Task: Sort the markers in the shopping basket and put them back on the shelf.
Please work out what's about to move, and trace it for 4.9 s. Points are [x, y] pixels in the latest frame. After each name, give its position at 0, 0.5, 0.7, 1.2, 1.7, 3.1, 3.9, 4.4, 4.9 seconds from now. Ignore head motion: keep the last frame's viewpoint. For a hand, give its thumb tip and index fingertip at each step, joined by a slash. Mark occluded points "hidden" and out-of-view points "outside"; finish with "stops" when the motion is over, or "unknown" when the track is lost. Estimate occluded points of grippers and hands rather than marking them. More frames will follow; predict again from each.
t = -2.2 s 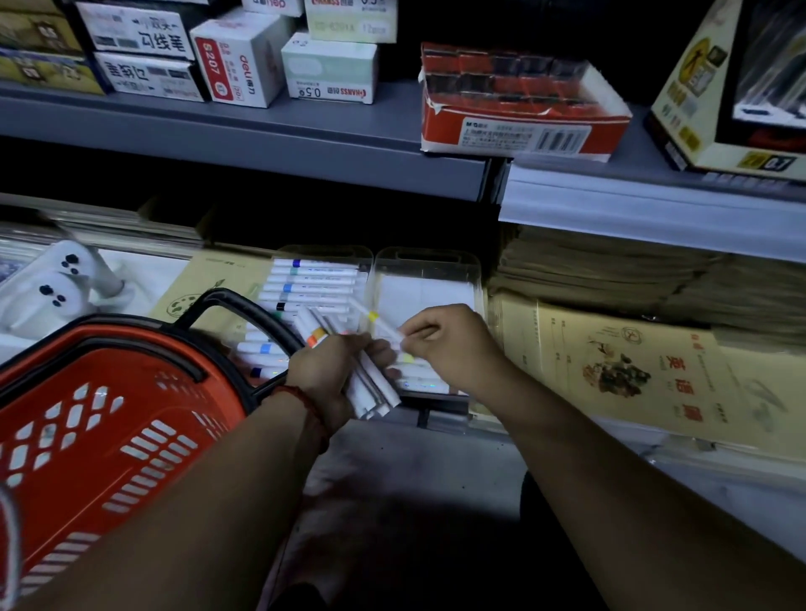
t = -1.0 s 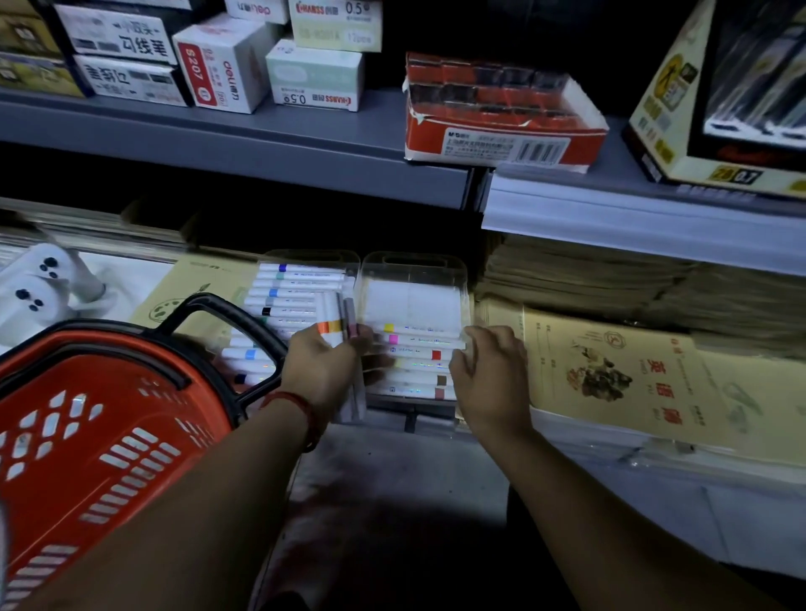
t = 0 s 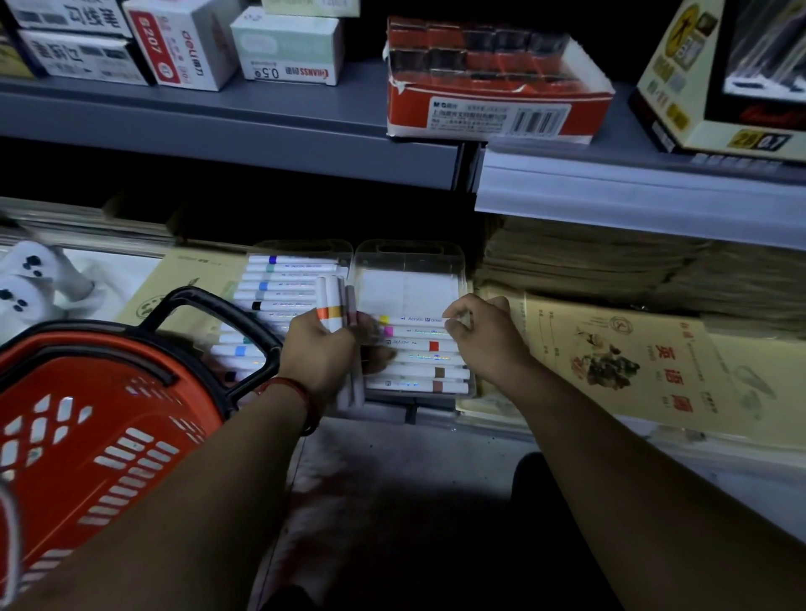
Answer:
white marker with light pink band: hidden hidden hidden hidden hidden hidden [347, 318] [374, 314] [408, 306]
left hand: [371, 336]/[371, 336] [371, 334]/[372, 332] [370, 331]/[373, 330] [375, 339]/[378, 335] [373, 336]/[376, 334] [362, 343]/[364, 340] [365, 311]/[367, 309] [363, 308]/[368, 316] [368, 323]/[379, 328]
right hand: [455, 317]/[446, 316] [451, 319]/[443, 318] [456, 316]/[448, 313] [457, 311]/[458, 300] [471, 311]/[456, 293] [465, 327]/[461, 316] [457, 312]/[467, 313] [388, 333]/[393, 324] [445, 320]/[423, 311]

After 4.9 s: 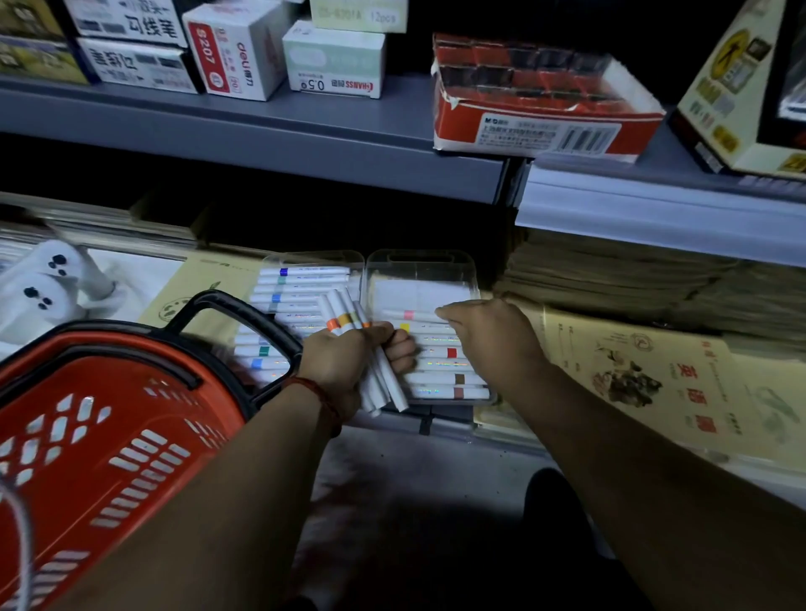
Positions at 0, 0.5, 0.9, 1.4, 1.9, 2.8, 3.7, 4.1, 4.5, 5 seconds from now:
white marker with orange band: [382, 355] [381, 351] [381, 339] [424, 302] [431, 308] [424, 308] [421, 305] [421, 313] [421, 315] [425, 321]
left hand: [391, 332]/[401, 338] [388, 327]/[397, 327] [378, 312]/[388, 318] [379, 323]/[399, 332] [378, 329]/[395, 334] [380, 326]/[396, 331] [380, 345]/[392, 348] [382, 345]/[393, 349] [382, 344]/[393, 348] [381, 326]/[397, 329]
right hand: [465, 331]/[443, 322] [436, 348]/[438, 315] [380, 342]/[384, 333] [446, 302]/[434, 295] [472, 327]/[440, 298] [424, 333]/[429, 298] [438, 306]/[423, 299] [450, 327]/[429, 317] [419, 343]/[424, 309] [421, 344]/[423, 319]

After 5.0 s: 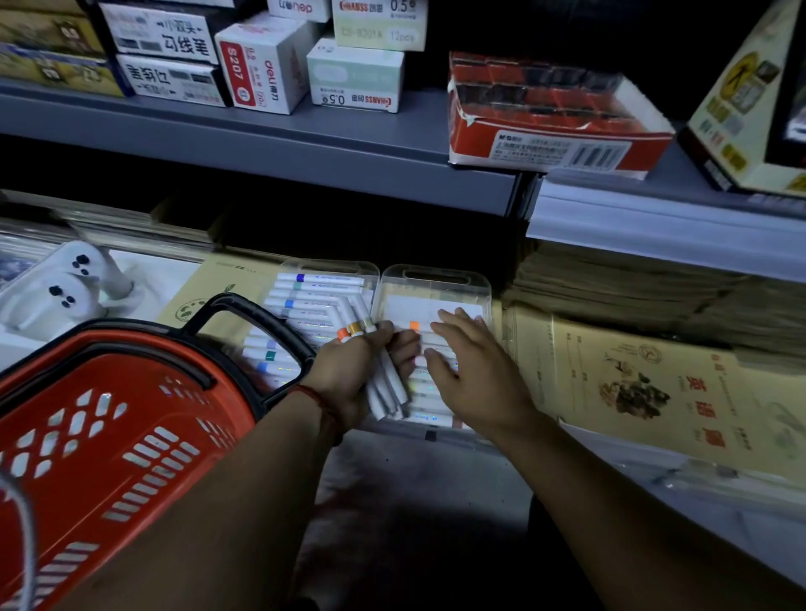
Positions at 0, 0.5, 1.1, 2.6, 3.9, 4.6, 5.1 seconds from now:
white marker with beige band: hidden [416, 292] [434, 316] stops
white marker with lilac band: hidden [390, 355] [387, 362] [435, 305] hidden [437, 305] [437, 305]
white marker with ochre band: hidden hidden hidden [382, 346] [415, 297] [440, 294] [434, 297]
white marker with red-orange band: hidden [361, 360] [363, 363] [374, 351] [379, 336] stops
left hand: [392, 332]/[407, 335] [391, 325]/[404, 330] [398, 337]/[410, 334] [395, 323]/[403, 323] [382, 316]/[398, 318] [392, 317]/[402, 316] [389, 315]/[401, 314]
right hand: [430, 350]/[432, 326] [429, 318]/[430, 313] [475, 335]/[453, 325] [457, 309]/[442, 303] [433, 306]/[427, 299] [459, 301]/[451, 293] [447, 329]/[452, 311]

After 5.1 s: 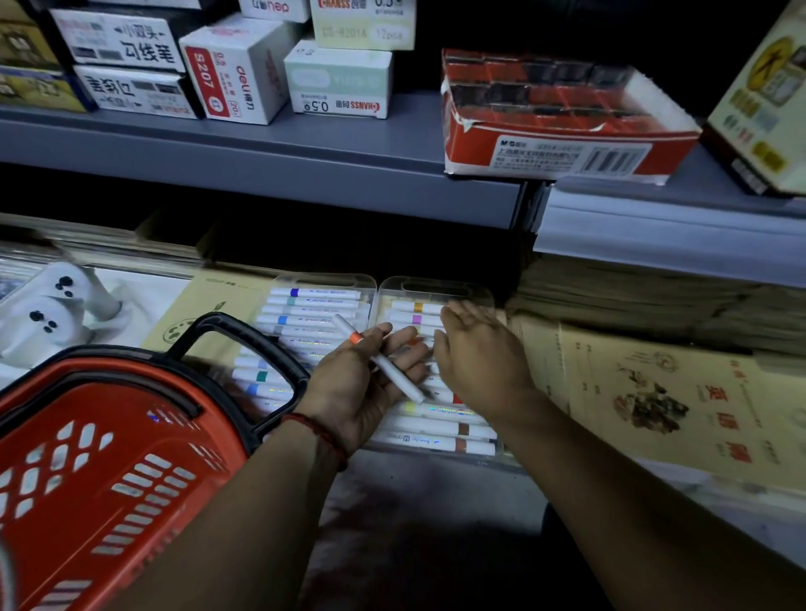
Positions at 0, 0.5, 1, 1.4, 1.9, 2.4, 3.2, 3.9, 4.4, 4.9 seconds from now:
white marker with red-orange band: [379, 358] [376, 352] [405, 303] [430, 299] [432, 301] [444, 299] stops
white marker with brown band: [438, 427] [438, 427] [438, 427] [438, 427] [438, 427] [438, 427] [438, 427] [448, 401] [444, 380] [450, 379]
left hand: [387, 332]/[400, 330] [360, 319]/[387, 325] [397, 339]/[397, 331] [412, 371]/[414, 350] [404, 365]/[406, 340] [370, 412]/[381, 390] [367, 446]/[390, 407] [414, 405]/[414, 393] [397, 361]/[396, 394] [414, 389]/[409, 376]
right hand: [449, 343]/[453, 323] [398, 328]/[397, 341] [424, 313]/[417, 309] [454, 297]/[445, 292] [437, 325]/[448, 302] [506, 397]/[486, 371] [530, 477]/[509, 452] [519, 439]/[515, 432] [492, 388]/[490, 361] [493, 367]/[498, 385]

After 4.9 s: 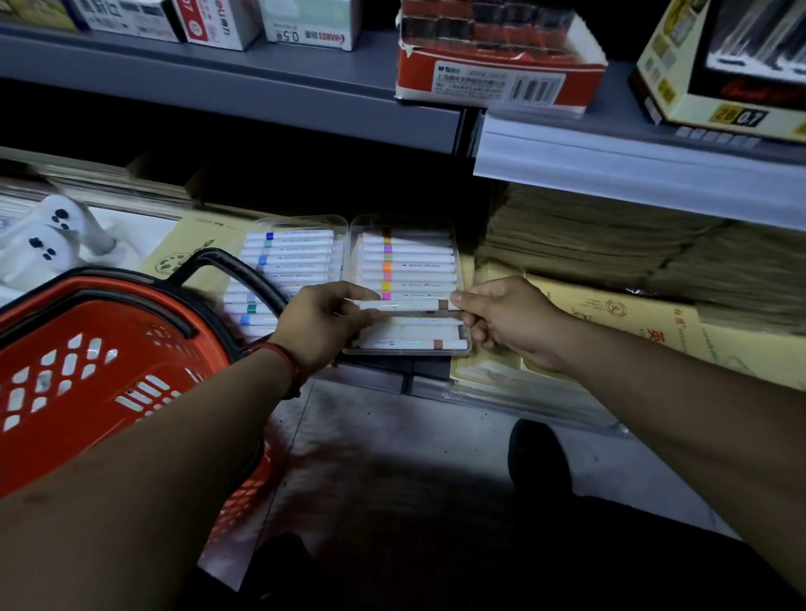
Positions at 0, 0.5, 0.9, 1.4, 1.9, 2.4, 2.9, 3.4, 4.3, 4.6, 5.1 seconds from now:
white marker with brown band: [411, 304] [414, 328] [412, 331] [412, 338] [413, 322] stops
white marker with pale lime band: [411, 321] [411, 321] [411, 321] [411, 321] [411, 321] [411, 321] [412, 306] [419, 282] [407, 294] [411, 293] [414, 304]
left hand: [379, 313]/[376, 302] [379, 328]/[375, 323] [369, 331]/[374, 324] [365, 352]/[365, 360] [351, 332]/[353, 315] [339, 339]/[360, 312] [366, 311]/[368, 302] [374, 283]/[377, 286] [379, 302]/[383, 311] [377, 301]/[383, 293] [363, 307]/[375, 299]
right hand: [452, 299]/[456, 314] [466, 331]/[470, 331] [451, 326]/[469, 329] [449, 330]/[468, 330] [443, 336]/[462, 329] [466, 337]/[466, 325] [470, 330]/[463, 318] [451, 308]/[446, 290] [450, 277]/[448, 280] [461, 298]/[459, 300] [458, 309]/[462, 312]

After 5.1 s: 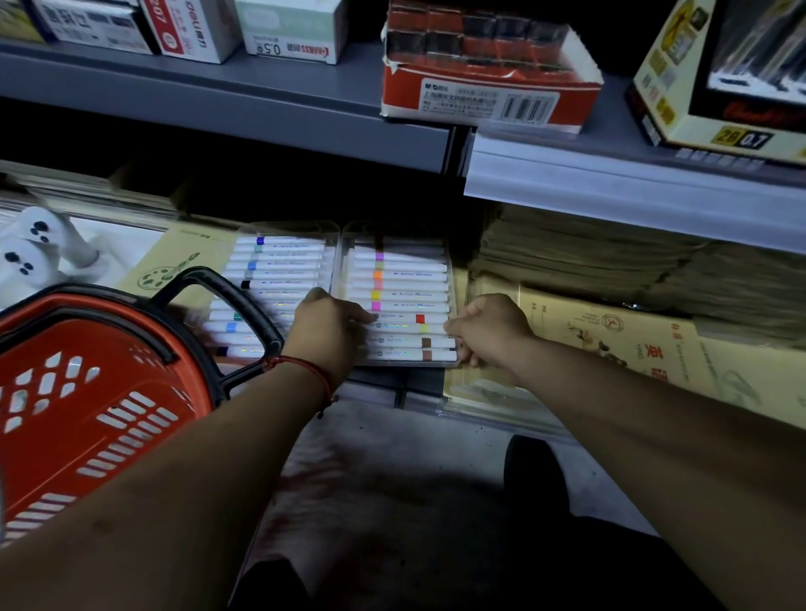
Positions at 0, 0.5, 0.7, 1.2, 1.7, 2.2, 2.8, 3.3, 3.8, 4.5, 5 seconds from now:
white marker with magenta band: [401, 307] [401, 307] [401, 307] [401, 307] [401, 307] [401, 307] [401, 307] [401, 307] [417, 309] [404, 289] [412, 279]
left hand: [353, 324]/[366, 316] [358, 362]/[359, 350] [358, 362]/[358, 353] [340, 332]/[357, 305] [350, 318]/[353, 283] [352, 329]/[370, 299] [368, 320]/[371, 294] [364, 319]/[371, 301] [381, 308]/[382, 307] [376, 282]/[366, 277] [374, 308]/[376, 314]
right hand: [452, 326]/[455, 329] [446, 331]/[457, 338] [447, 331]/[457, 340] [459, 340]/[459, 339] [464, 338]/[459, 339] [472, 337]/[461, 336] [477, 339]/[465, 338] [456, 330]/[455, 315] [455, 326]/[458, 315] [437, 317]/[439, 318] [458, 304]/[454, 290]

